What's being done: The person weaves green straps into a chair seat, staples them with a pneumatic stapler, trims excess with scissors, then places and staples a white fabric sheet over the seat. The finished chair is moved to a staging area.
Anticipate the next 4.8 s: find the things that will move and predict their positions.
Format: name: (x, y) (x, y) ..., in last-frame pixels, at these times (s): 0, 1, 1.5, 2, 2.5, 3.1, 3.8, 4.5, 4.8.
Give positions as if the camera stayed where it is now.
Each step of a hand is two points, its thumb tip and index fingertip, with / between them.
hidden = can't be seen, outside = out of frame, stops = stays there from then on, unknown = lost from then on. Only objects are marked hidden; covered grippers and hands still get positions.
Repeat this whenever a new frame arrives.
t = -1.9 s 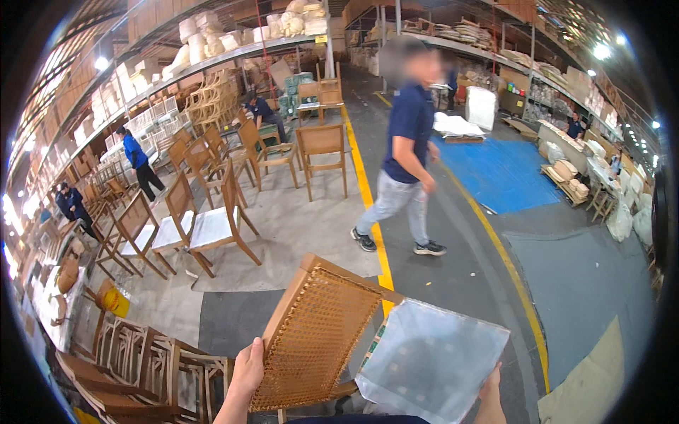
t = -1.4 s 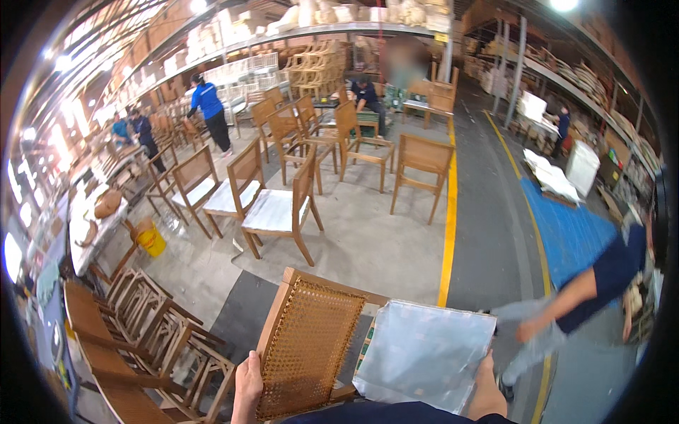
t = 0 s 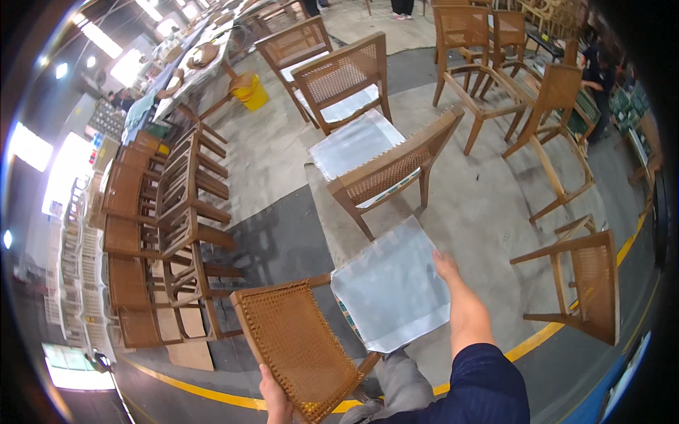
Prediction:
cane-back chair with white seat cover: (350, 313) (372, 266) (372, 266) (354, 326) (389, 343) (409, 295) (409, 273) stops
cane-back chair with white seat cover: (377, 164) (368, 159) (355, 159) stops
left hand: (258, 364)/(277, 361) (318, 168)/(314, 185) (253, 233)/(238, 231) (248, 272)/(255, 280) (290, 368)/(297, 372) (349, 356)/(352, 347) (266, 421)/(264, 411) (180, 398)/(187, 397) (137, 362)/(138, 362)
right hand: (429, 245)/(436, 248) (439, 101)/(435, 104) (443, 159)/(447, 153) (378, 356)/(358, 366) (456, 336)/(443, 340) (498, 266)/(485, 274) (374, 375)/(387, 362) (228, 320)/(240, 317) (197, 314)/(208, 308)

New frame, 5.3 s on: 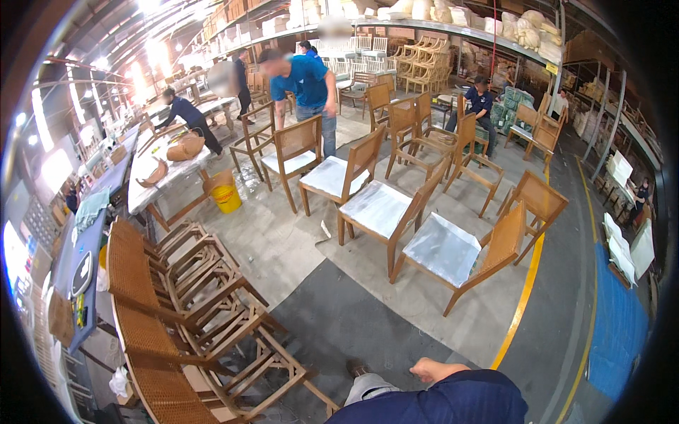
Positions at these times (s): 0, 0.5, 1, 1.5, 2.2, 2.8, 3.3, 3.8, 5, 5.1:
cane-back chair frame without seat: (533, 207) (533, 207) (533, 207) (533, 207) (533, 207) (533, 199) (528, 212) (519, 232) (568, 289) (572, 300)
left hand: outside (248, 370)/(244, 372) (302, 358)/(300, 358) (413, 367)/(407, 362) (528, 288)/(520, 288) (562, 195)/(561, 193) (558, 204)/(555, 203) (550, 222)/(542, 214) (624, 292)/(617, 297) (629, 297)/(622, 301)
right hand: (406, 368)/(415, 374) (377, 282)/(381, 281) (441, 333)/(442, 335) (504, 393)/(502, 400) (580, 365)/(571, 378) (579, 290)/(576, 298) (593, 237)/(592, 240) (543, 205)/(543, 204) (559, 224)/(555, 222) (562, 233)/(558, 232)

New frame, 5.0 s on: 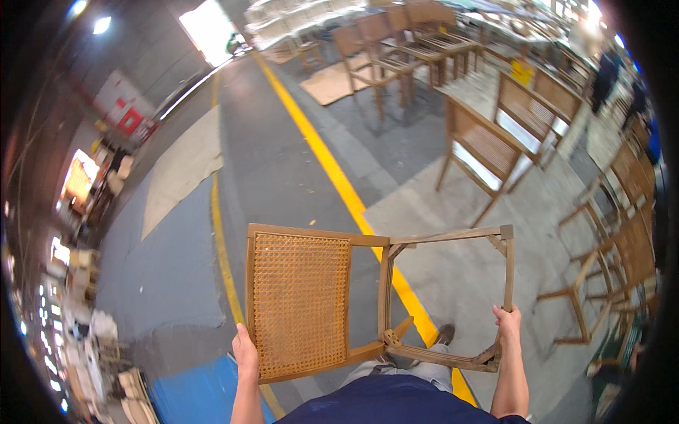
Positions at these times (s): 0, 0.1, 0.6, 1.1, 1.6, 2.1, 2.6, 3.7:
cane-back chair frame without seat: (377, 297) (357, 287) (292, 228) (257, 183) (244, 124) (253, 98) (283, 58) (345, 32)
left hand: (239, 322)/(257, 325) (218, 325)/(237, 327) (180, 280)/(196, 281) (172, 223)/(179, 231) (175, 132)/(179, 143) (196, 95)/(197, 103) (228, 51)/(229, 54) outside/(322, 0)
right hand: (494, 306)/(500, 306) (475, 287)/(482, 286) (382, 173)/(389, 170) (307, 117)/(314, 115) (288, 86)/(294, 85) (288, 68)/(293, 67) (304, 48)/(307, 48) (327, 38)/(327, 41)

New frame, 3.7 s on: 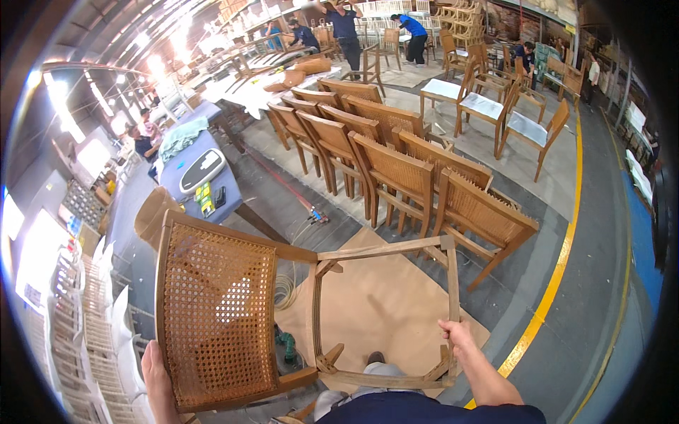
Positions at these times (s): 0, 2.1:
cane-back chair frame without seat: (310, 313) (341, 299)
right hand: (439, 321)/(444, 320) (323, 349)/(321, 352)

